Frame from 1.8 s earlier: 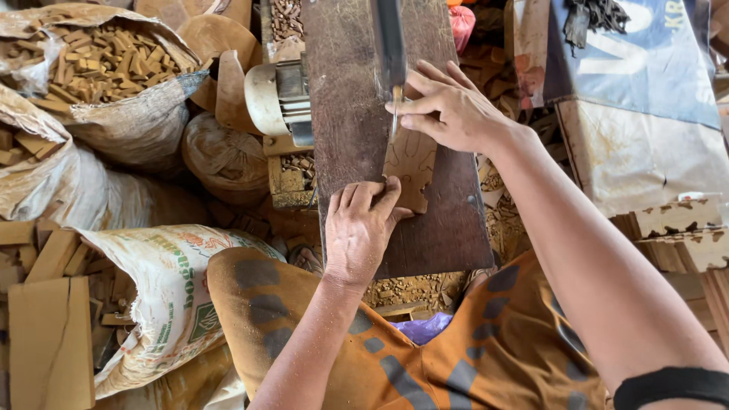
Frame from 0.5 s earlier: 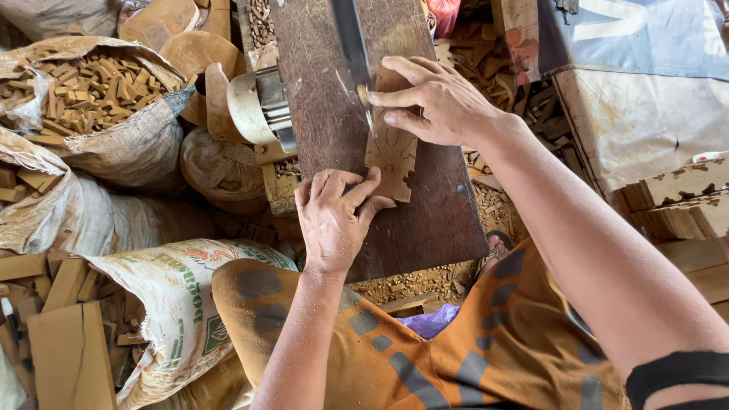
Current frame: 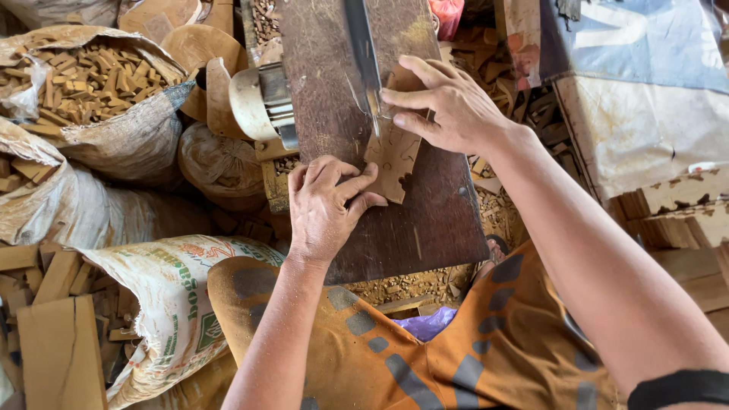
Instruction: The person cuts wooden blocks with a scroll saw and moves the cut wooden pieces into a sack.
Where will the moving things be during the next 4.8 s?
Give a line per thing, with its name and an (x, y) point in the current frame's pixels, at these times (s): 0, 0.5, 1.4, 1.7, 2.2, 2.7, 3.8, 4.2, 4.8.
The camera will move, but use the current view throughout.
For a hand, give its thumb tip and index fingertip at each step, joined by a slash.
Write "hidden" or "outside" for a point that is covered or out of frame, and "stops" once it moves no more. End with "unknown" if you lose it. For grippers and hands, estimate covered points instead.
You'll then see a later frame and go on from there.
wooden block with drawn pattern: (399, 134) (397, 132) (392, 126) (381, 112) (372, 120) (367, 120) (356, 142) stops
left hand: (385, 197)/(376, 171) (376, 194)/(371, 167) (395, 185)/(380, 162) (409, 184)/(390, 164) (341, 143)/(357, 134) (346, 134)/(347, 121) (364, 171)/(341, 170) (370, 174)/(348, 176) (372, 174)/(350, 173)
right hand: (399, 121)/(384, 97) (405, 121)/(391, 97) (394, 108)/(382, 90) (400, 152)/(401, 141) (369, 182)/(390, 146) (400, 173)/(395, 134) (421, 131)/(378, 116) (417, 117)/(367, 108) (415, 115)/(366, 113)

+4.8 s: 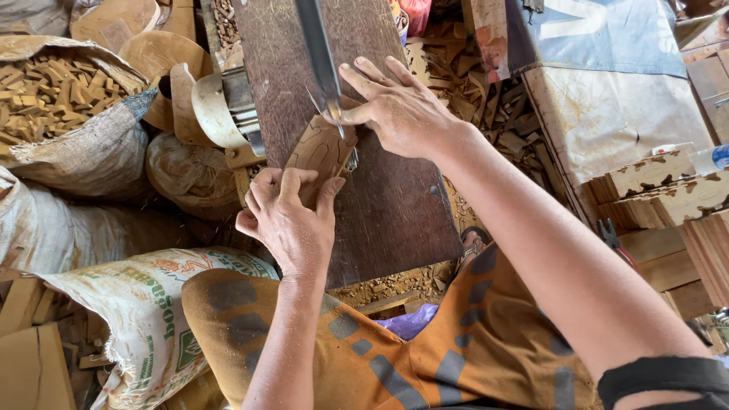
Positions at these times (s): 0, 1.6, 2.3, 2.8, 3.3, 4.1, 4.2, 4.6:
wooden block with drawn pattern: (320, 150) (333, 115) (350, 82) (382, 153) (409, 214) (357, 197) (357, 192) (353, 187)
small wooden offcut: hidden hidden (316, 133) (186, 383) (215, 388) hidden hidden hidden
left hand: (340, 179)/(317, 180) (335, 133)/(319, 113) (315, 139)/(314, 130) (199, 372)/(200, 364) (223, 384)/(218, 377) (358, 243)/(322, 203) (355, 238)/(321, 197) (347, 230)/(317, 193)
right hand: (380, 116)/(330, 116) (376, 159)/(368, 122) (386, 142)/(384, 93) unknown

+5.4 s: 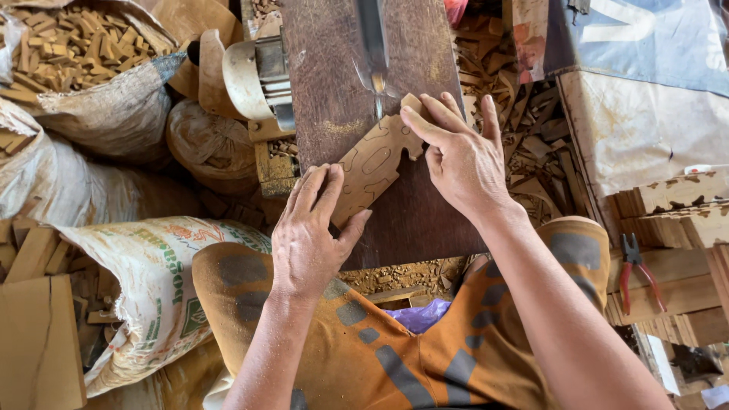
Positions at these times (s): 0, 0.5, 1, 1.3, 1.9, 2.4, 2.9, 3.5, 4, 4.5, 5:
wooden block with drawn pattern: (370, 163) (377, 159) (369, 156) (361, 148) (356, 120) (354, 122) (351, 136) (357, 155) (366, 163) (392, 159) (415, 150)
left hand: (368, 209)/(340, 169) (370, 209)/(343, 168) (342, 207)/(332, 157) (318, 152)/(321, 126) (338, 91)/(342, 69) (332, 102)/(332, 76) (322, 137)/(319, 112) (318, 206)/(316, 165) (344, 221)/(334, 195) (406, 229)/(384, 205) (451, 206)/(436, 187)
right hand: (441, 148)/(401, 110) (441, 141)/(403, 106) (433, 151)/(402, 116) (416, 174)/(403, 123) (362, 180)/(391, 141) (382, 177)/(396, 137) (407, 164)/(403, 125) (431, 139)/(400, 100) (426, 124)/(389, 91) (415, 110)/(371, 87) (408, 102)/(350, 94)

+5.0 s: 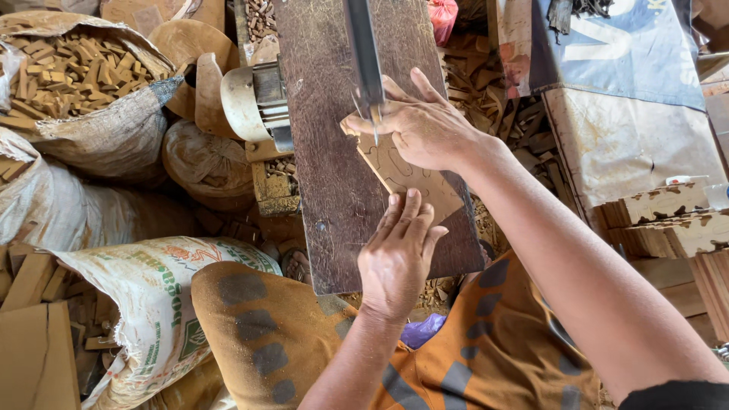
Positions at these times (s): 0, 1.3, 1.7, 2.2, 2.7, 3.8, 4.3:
wooden block with drawn pattern: (408, 173) (403, 159) (403, 159) (401, 160) (399, 161) (380, 130) (382, 129)
left hand: (444, 227)/(429, 209) (438, 211)/(430, 198) (428, 218)/(420, 199) (420, 223)/(414, 204) (370, 124)/(352, 91) (361, 150)/(332, 125) (357, 146)/(332, 124)
right hand: (400, 128)/(344, 121) (392, 109)/(378, 135) (376, 128)/(368, 129) (377, 131)/(367, 124) (394, 127)/(380, 90) (429, 148)/(398, 120) (426, 144)/(396, 119)

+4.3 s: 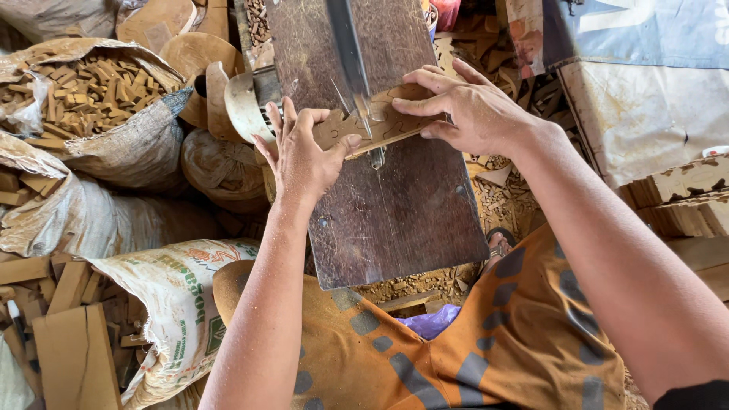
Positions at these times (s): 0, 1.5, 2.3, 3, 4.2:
wooden block with drawn pattern: (379, 121) (449, 222) (386, 193) (383, 179) (383, 169)
left hand: (357, 140)/(331, 120) (225, 403)/(197, 380) (388, 250)/(354, 205) (388, 235)/(351, 192) (393, 232)/(352, 187)
right hand: (425, 133)/(392, 110) (494, 249)/(479, 213) (409, 172)/(410, 141) (405, 155)/(403, 125) (405, 147)/(396, 119)

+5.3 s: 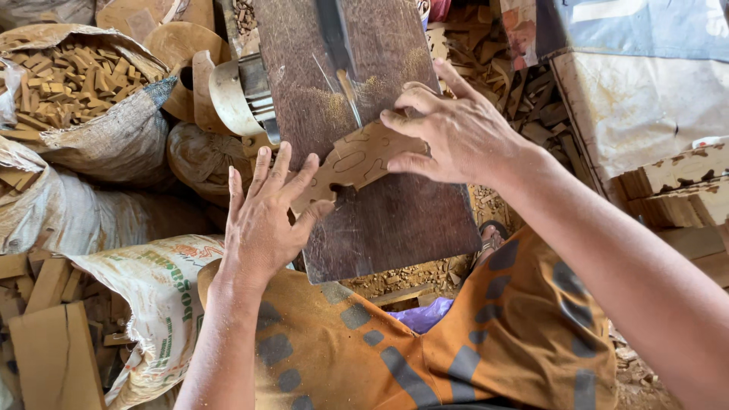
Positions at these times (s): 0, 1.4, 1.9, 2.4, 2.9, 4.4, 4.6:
wooden block with drawn pattern: (362, 156) (341, 138) (347, 149) (349, 157) (360, 161) (387, 139) (393, 144)
left hand: (329, 205)/(317, 157) (314, 118)/(312, 94) (311, 156)/(304, 128) (312, 217)/(303, 171) (332, 229)/(323, 207) (430, 190)/(414, 178) (333, 123)/(326, 116)
right hand: (389, 167)/(383, 115) (356, 182)/(380, 138) (376, 169)/(384, 126) (379, 127)/(376, 115) (369, 114)/(367, 103) (342, 102)/(350, 90) (349, 99)/(343, 66)

